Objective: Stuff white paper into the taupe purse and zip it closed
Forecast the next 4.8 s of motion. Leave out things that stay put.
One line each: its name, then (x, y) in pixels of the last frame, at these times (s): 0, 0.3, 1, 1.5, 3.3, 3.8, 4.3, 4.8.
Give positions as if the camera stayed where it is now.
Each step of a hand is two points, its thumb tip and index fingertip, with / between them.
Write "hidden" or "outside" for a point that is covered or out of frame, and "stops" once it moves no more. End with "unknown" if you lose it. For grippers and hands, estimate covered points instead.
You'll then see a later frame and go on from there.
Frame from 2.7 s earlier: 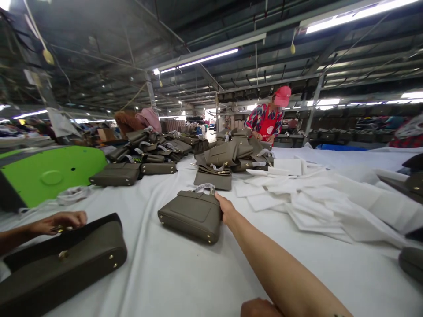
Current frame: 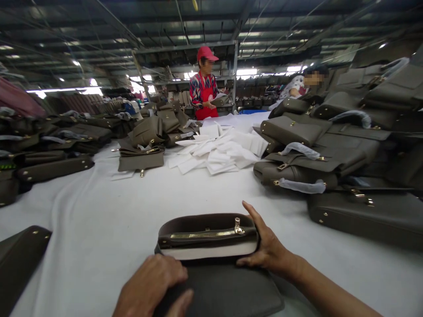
taupe purse with gold zipper: (210, 260) (215, 257) (215, 257) (210, 229) (198, 225) (191, 272) (177, 283) (207, 263)
white padding paper sheet: hidden hidden hidden hidden (191, 199) (184, 239) (176, 240) (227, 194)
left hand: (186, 272)/(188, 267) (245, 231)/(229, 239) (219, 206)/(213, 207) (180, 197)/(175, 196) (172, 247)/(170, 212) (170, 261)/(180, 236) (169, 253)/(177, 234) (192, 242)/(195, 225)
right hand: (241, 266)/(246, 202) (241, 267)/(243, 207) (237, 242)/(240, 221) (234, 219)/(234, 211) (205, 175)/(202, 168) (178, 225)/(184, 218) (177, 270)/(177, 227) (231, 198)/(234, 176)

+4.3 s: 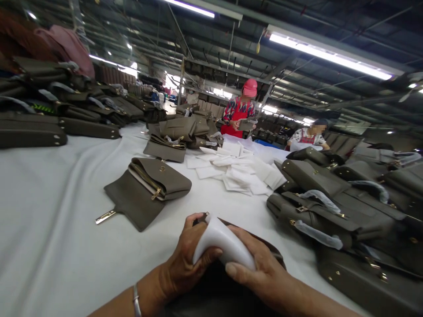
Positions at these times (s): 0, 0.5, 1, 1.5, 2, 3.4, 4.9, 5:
taupe purse with gold zipper: (225, 286) (244, 277) (245, 268) (244, 269) (240, 282) (239, 292) (233, 301) (235, 303)
white padding paper sheet: (223, 243) (276, 218) (266, 229) (258, 231) (246, 250) (241, 254) (260, 271) (239, 265)
left hand: (219, 253)/(221, 237) (227, 251)/(232, 235) (222, 240)/(228, 226) (220, 242)/(227, 239) (204, 250)/(225, 241) (210, 259)/(221, 258) (209, 255)/(216, 257) (209, 255)/(215, 257)
right hand: (229, 273)/(221, 231) (288, 223)/(281, 204) (275, 231)/(270, 213) (269, 236)/(262, 216) (266, 270)/(241, 244) (262, 262)/(235, 249) (247, 275)/(242, 270) (253, 280)/(236, 268)

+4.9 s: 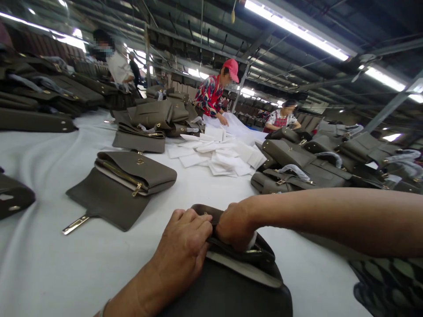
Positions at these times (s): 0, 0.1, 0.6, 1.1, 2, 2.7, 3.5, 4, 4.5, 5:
taupe purse with gold zipper: (231, 273) (233, 274) (233, 270) (233, 275) (232, 272) (205, 217) (204, 223) (199, 218) (198, 229) (207, 241)
white padding paper sheet: (251, 241) (233, 241) (229, 239) (235, 241) hidden hidden hidden hidden hidden hidden
left hand: (204, 239)/(211, 240) (203, 239)/(210, 240) (203, 237)/(211, 238) (205, 239)/(210, 240) (208, 242)/(213, 243) (218, 235)/(206, 238) (211, 232)/(203, 222) (203, 233)/(203, 216) (196, 227)/(203, 221) (193, 222)/(200, 215)
right hand: (241, 248)/(236, 245) (246, 251)/(230, 244) (239, 245)/(234, 236) (250, 239)/(224, 236) unknown

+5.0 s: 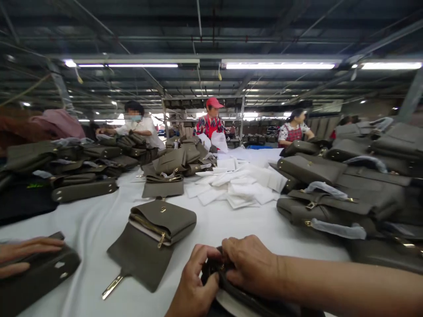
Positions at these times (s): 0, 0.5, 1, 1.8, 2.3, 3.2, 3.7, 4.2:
taupe purse with gold zipper: (235, 299) (227, 300) (239, 313) outside outside hidden hidden (252, 285)
left hand: (216, 274)/(222, 263) (211, 279)/(218, 264) (212, 281)/(217, 268) (224, 278)/(225, 271) (223, 276)/(224, 269) unknown
right hand: (231, 272)/(226, 259) (233, 269)/(223, 263) (229, 260)/(232, 264) (258, 277)/(261, 285) (291, 294)/(288, 290) unknown

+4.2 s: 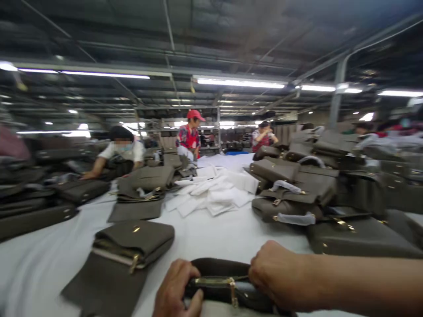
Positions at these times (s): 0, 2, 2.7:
taupe purse with gold zipper: (223, 289) (244, 305) outside
left hand: (192, 289)/(194, 289) (227, 297)/(222, 291) (224, 283)/(223, 275)

